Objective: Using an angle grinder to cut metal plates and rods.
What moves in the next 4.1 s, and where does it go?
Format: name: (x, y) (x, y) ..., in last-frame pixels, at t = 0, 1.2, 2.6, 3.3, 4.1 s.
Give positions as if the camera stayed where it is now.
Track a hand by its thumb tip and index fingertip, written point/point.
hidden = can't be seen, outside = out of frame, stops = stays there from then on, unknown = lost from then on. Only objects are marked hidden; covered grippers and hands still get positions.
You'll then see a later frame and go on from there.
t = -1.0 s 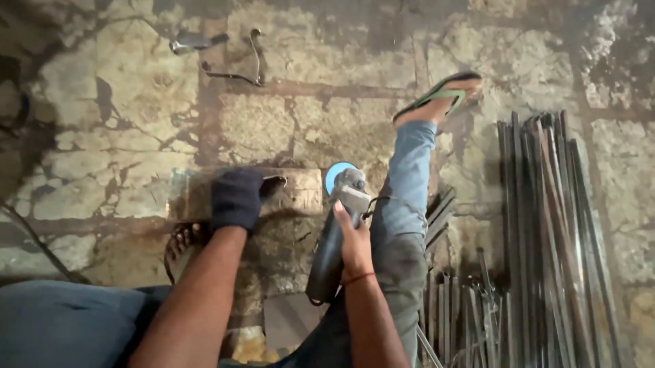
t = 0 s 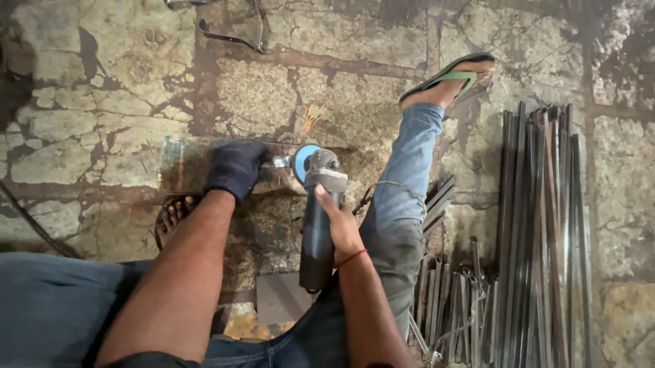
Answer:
angle grinder with blue disc: (320, 213) (330, 207) (335, 203) (338, 203) (336, 195)
bent metal strip: (271, 162) (263, 130) (253, 143) (268, 142) (264, 27)
left hand: (264, 154)/(264, 151) (262, 125)/(261, 127) (245, 130)/(246, 137) (255, 136)/(260, 134) (290, 161)/(273, 143)
right hand: (320, 189)/(314, 200) (330, 187)/(325, 194) (335, 183)/(330, 192) (337, 182)/(333, 187) (344, 174)/(332, 179)

